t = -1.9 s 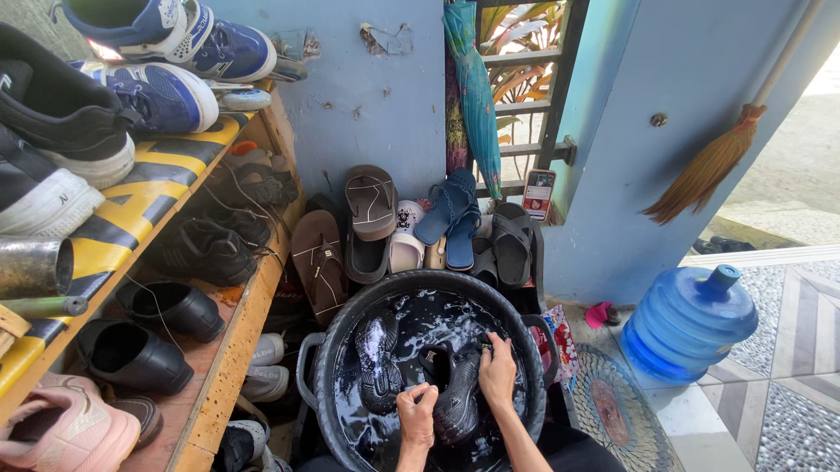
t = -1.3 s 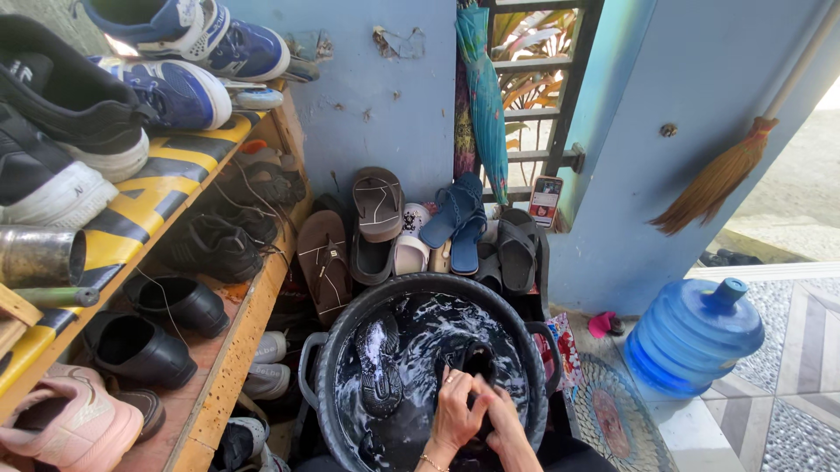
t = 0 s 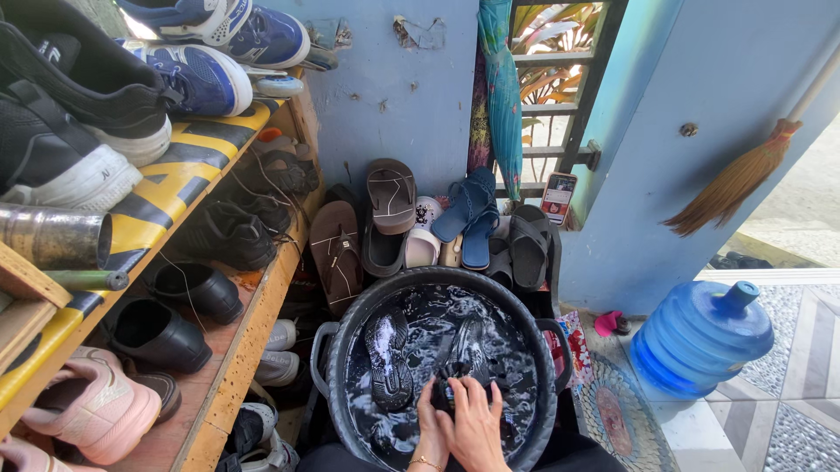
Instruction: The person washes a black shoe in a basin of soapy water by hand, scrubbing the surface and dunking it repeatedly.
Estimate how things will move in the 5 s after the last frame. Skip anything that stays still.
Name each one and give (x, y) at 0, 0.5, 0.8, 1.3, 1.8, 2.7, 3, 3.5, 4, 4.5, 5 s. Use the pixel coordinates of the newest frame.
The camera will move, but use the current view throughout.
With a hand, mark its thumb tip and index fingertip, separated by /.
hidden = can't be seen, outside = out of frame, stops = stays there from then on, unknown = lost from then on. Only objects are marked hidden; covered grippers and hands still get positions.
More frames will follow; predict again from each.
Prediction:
black shoe: (466, 361) (454, 354) (455, 360) (456, 356) (458, 353) (466, 383) (463, 360) (461, 356) (455, 361) (449, 384) (458, 384)
dark scrub brush: (449, 391) (445, 369) hidden hidden hidden (490, 324) hidden hidden hidden hidden (470, 328)
right hand: (441, 413)/(454, 376) (448, 380)/(452, 359) (452, 350)/(460, 334) (451, 372)/(460, 353) (445, 393)/(453, 368) (487, 326)/(495, 316) (438, 400)/(443, 378) (433, 393)/(433, 370) (446, 370)/(447, 349) (454, 349)/(457, 328) (467, 335)/(473, 316)

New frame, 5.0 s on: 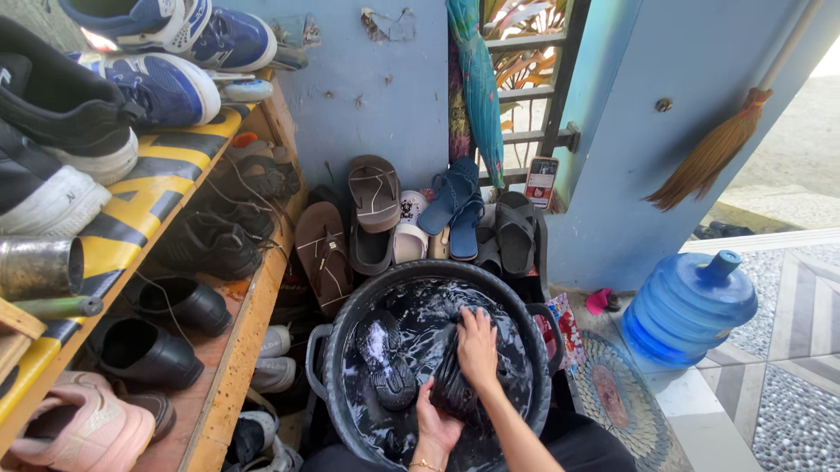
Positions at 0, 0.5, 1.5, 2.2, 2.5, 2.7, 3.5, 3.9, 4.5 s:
dark scrub brush: (462, 319) (490, 304) (465, 334) (469, 318) (460, 339) (468, 331) (466, 310) (470, 311) (458, 342)
left hand: (429, 375)/(450, 369) (431, 379)/(453, 374) (476, 388)/(449, 345) (478, 397)/(450, 352) (468, 379)/(445, 345) (476, 387)/(453, 348) (477, 391)/(461, 354) (473, 390)/(468, 369) (469, 410)/(438, 368)
right hand: (460, 326)/(464, 307) (479, 298)/(490, 292) (451, 337)/(464, 312) (461, 312)/(471, 309) (448, 342)/(461, 324) (458, 330)/(489, 315) (456, 307)/(460, 314) (454, 308)/(458, 298) (440, 328)/(446, 343)

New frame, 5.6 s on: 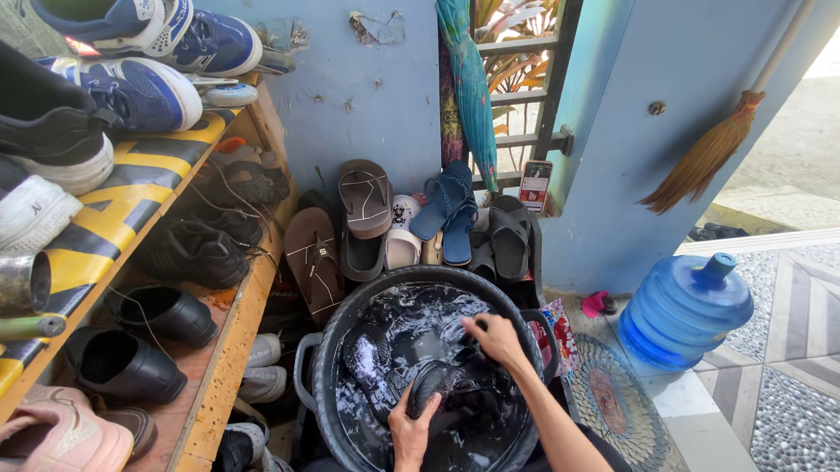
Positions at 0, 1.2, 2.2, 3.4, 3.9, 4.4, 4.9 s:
black shoe: (440, 389) (447, 355) (462, 369) (460, 366) (454, 363) stops
left hand: (436, 394)/(423, 380) (461, 383)/(418, 354) (433, 369)/(445, 369) (443, 375)/(448, 366) (428, 370)/(441, 362) (420, 370)/(431, 364) (435, 372)/(445, 375)
right hand: (464, 320)/(472, 326) (470, 372)/(486, 377) (482, 326)/(508, 325) (450, 370)/(442, 360) (446, 375)/(441, 367) (453, 374)/(453, 369) (458, 372)/(456, 363)

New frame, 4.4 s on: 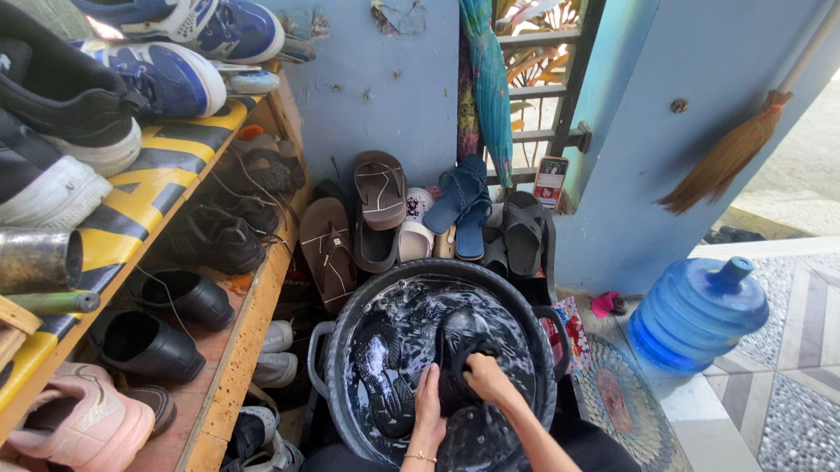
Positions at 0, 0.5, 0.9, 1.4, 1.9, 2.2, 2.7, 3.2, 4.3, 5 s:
left hand: (431, 365)/(442, 360) (446, 368)/(455, 372) (433, 366)/(444, 365) (441, 369)/(452, 373) (436, 369)/(448, 371) (441, 367)/(452, 369) (443, 369)/(454, 370) (432, 368)/(444, 367) (438, 370)/(445, 369) (433, 362)/(437, 357)
right hand: (463, 371)/(463, 367) (469, 370)/(467, 360) (470, 377)/(474, 366) (460, 371)/(450, 363) (457, 370)/(449, 365) (451, 362)/(447, 359) (455, 364)/(447, 359) (461, 372)/(453, 367) (456, 364)/(450, 354) (459, 369)/(449, 368)

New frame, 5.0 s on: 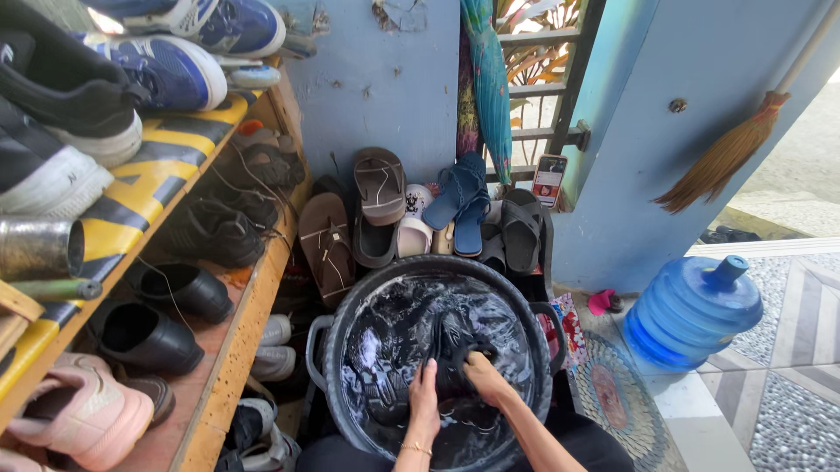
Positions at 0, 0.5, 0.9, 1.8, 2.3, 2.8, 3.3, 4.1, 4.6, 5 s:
black shoe: (453, 354) (456, 349) (455, 351) (459, 351) (454, 358) (465, 373) (460, 352) (455, 344) (447, 346) (454, 349)
dark scrub brush: hidden hidden hidden hidden (473, 329) (475, 333) (535, 332) (472, 346) (463, 362) (465, 361)
left hand: (430, 357)/(433, 353) (431, 358)/(436, 353) (430, 359)/(437, 354) (431, 365)/(442, 364) (427, 365)/(449, 370) (448, 354)/(450, 360) (452, 366)/(429, 361) (436, 351)/(439, 348) (424, 356)/(432, 358) (435, 361)/(443, 362)
right hand: (455, 364)/(446, 363) (455, 356)/(446, 364) (460, 361)/(450, 360) (443, 359)/(459, 356) (466, 344)/(479, 321) (470, 336)/(475, 319) (526, 327)/(535, 326) (469, 357)/(462, 346) (468, 376)/(459, 355) (475, 386)/(473, 382)

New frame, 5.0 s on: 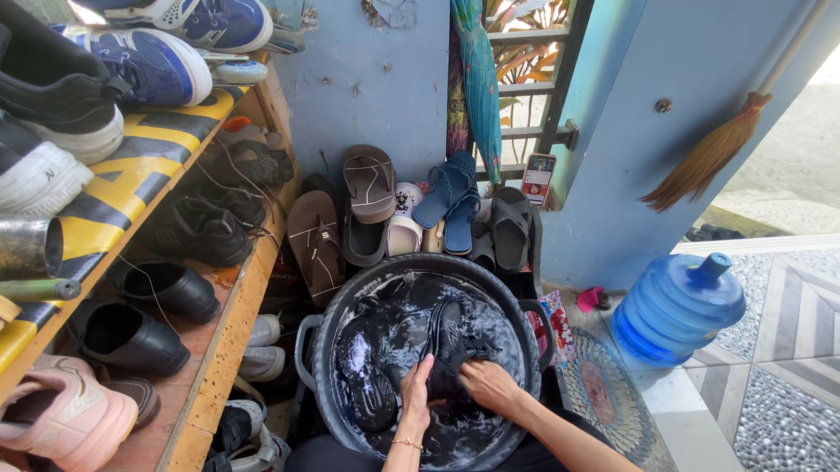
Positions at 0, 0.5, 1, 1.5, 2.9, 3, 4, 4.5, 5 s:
right hand: (467, 383)/(465, 378) (453, 362)/(444, 353) (458, 375)/(447, 365) (458, 370)/(462, 369) (450, 369)/(441, 367) (450, 368)/(440, 366) (439, 355)/(431, 348) (457, 368)/(437, 359) (440, 355)/(430, 348)

